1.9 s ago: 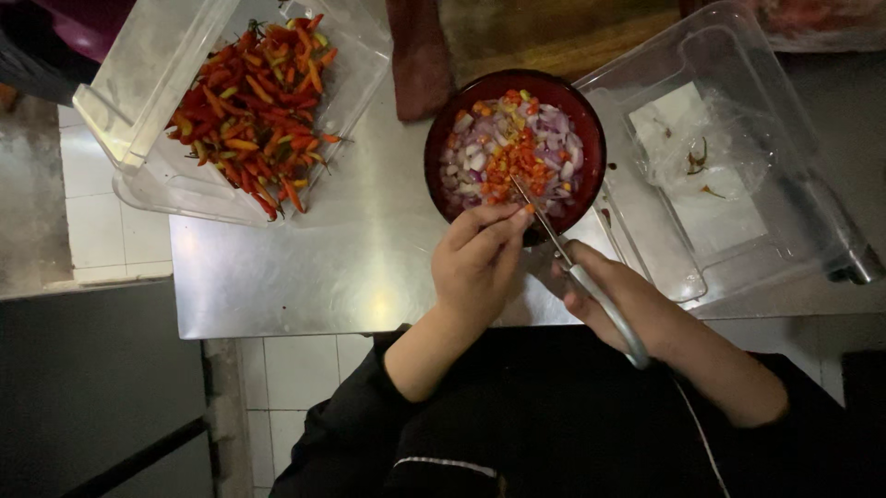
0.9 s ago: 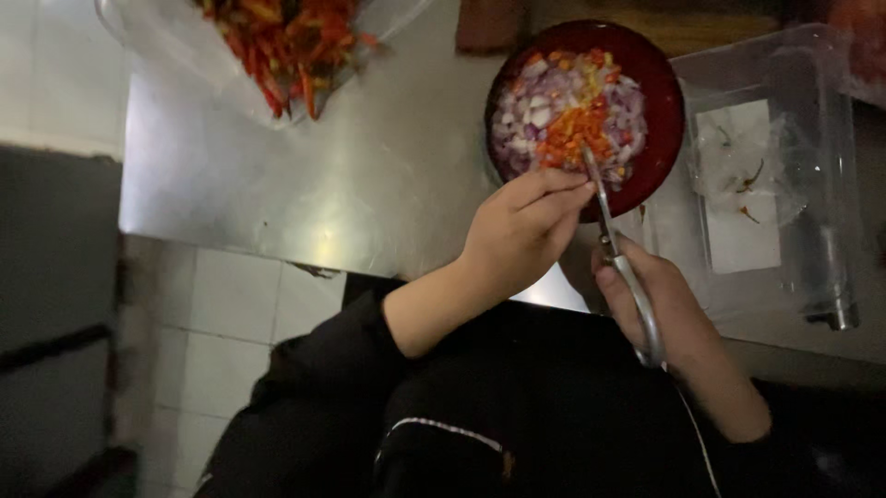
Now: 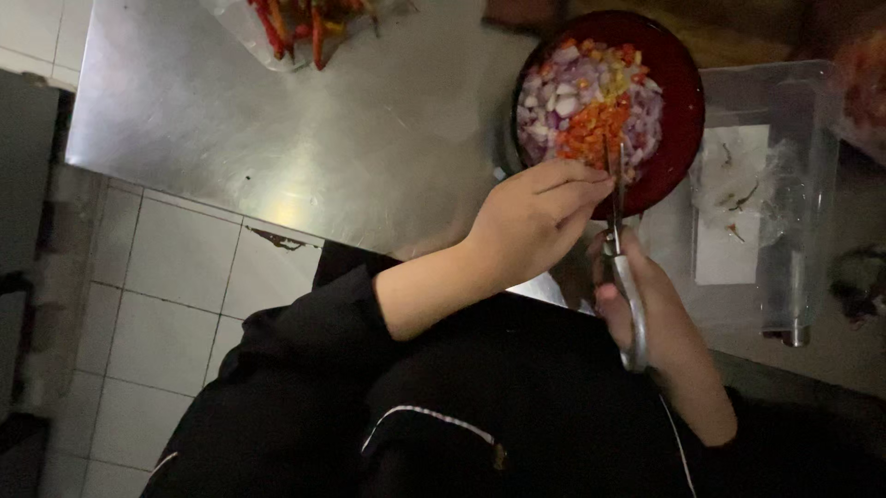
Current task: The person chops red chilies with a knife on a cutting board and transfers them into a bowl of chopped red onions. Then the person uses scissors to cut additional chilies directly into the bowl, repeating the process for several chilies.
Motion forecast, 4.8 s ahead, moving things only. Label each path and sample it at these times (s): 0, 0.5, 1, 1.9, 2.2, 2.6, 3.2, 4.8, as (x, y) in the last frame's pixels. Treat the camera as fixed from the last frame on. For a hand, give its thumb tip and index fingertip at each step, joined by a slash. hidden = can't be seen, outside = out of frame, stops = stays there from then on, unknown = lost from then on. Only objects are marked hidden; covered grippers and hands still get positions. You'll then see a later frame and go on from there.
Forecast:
metal scissors: (616, 249) (615, 257) (610, 255) (610, 259) (609, 256) (606, 259) (597, 259) (775, 274)
left hand: (590, 208)/(610, 183) (600, 194)/(607, 179) (601, 194)/(596, 186) (601, 190)/(602, 173) (603, 189)/(602, 176) (602, 189)/(597, 175) (591, 185)/(579, 176) outside
right hand: (596, 284)/(591, 254) (618, 303)/(582, 262) (599, 274)/(580, 267) (600, 298)/(581, 264) (595, 284)/(581, 272) (588, 280)/(579, 270) (583, 288)/(573, 264) (775, 320)/(718, 262)

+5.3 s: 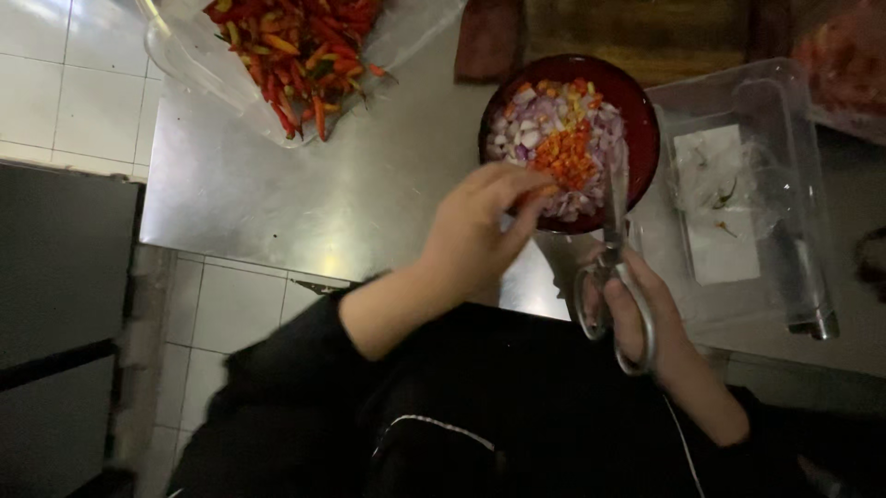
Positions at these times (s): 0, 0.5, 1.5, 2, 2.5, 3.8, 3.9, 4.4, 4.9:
metal scissors: (613, 257) (591, 266) (586, 271) stops
orange chili pepper: (544, 191) (573, 207) (573, 207) (569, 208) (564, 211) stops
left hand: (538, 198)/(541, 176) (563, 214)/(561, 200) (566, 216)/(561, 203) (565, 215)/(557, 204) (564, 218)/(556, 207) (558, 211)/(550, 203) (558, 211)/(552, 202) (552, 211)/(547, 205) (556, 214)/(550, 210)
right hand: (608, 273)/(584, 260) (590, 303)/(560, 267) (586, 315)/(558, 279) (580, 307)/(559, 279) (567, 299)/(566, 282) (572, 312)/(560, 285) (574, 314)/(560, 283) (576, 293)/(558, 291) (575, 289)/(566, 288)

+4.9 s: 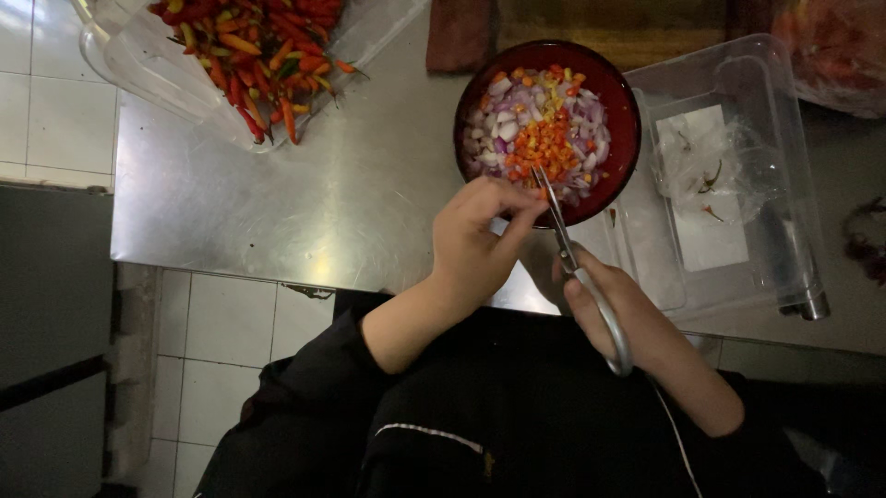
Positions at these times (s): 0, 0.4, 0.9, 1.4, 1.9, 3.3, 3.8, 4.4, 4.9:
metal scissors: (570, 263) (567, 267) (569, 265) (568, 266) (564, 269) (730, 241) (710, 238) (649, 241) (595, 256)
red chili pepper: hidden hidden hidden hidden hidden hidden hidden (422, 14) (590, 198)
left hand: (538, 205)/(530, 201) (534, 205)/(529, 195) (536, 206)/(528, 197) (530, 203)/(529, 195) (529, 207)/(527, 201) (322, 10)/outside (304, 5)/outside (412, 36)/(408, 13) (579, 216)/(580, 196)
right hand: (564, 281)/(555, 279) (573, 302)/(543, 276) (561, 285)/(552, 283) (564, 285)/(547, 277) (573, 304)/(540, 282) (772, 285)/(689, 240) (738, 291)/(663, 235) (655, 279)/(613, 247) (619, 301)/(563, 247)

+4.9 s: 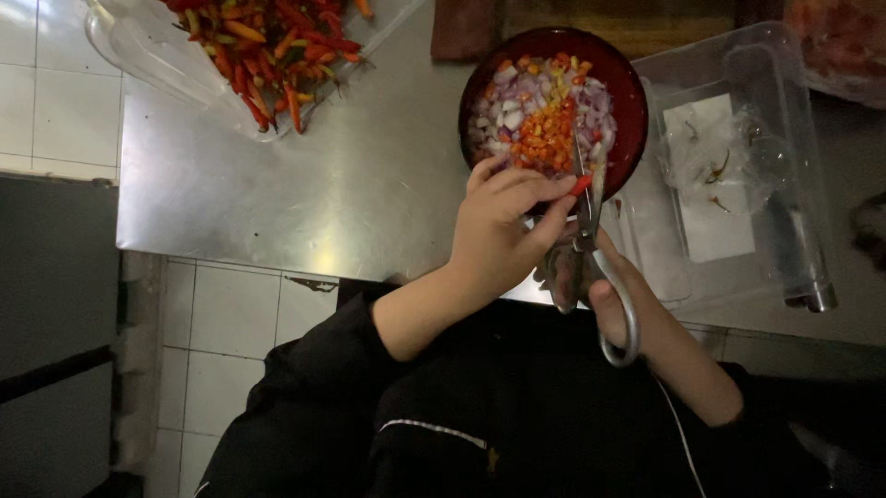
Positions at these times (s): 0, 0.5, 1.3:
right hand: (607, 289)/(556, 235) (599, 284)/(549, 261) (581, 277)/(555, 271)

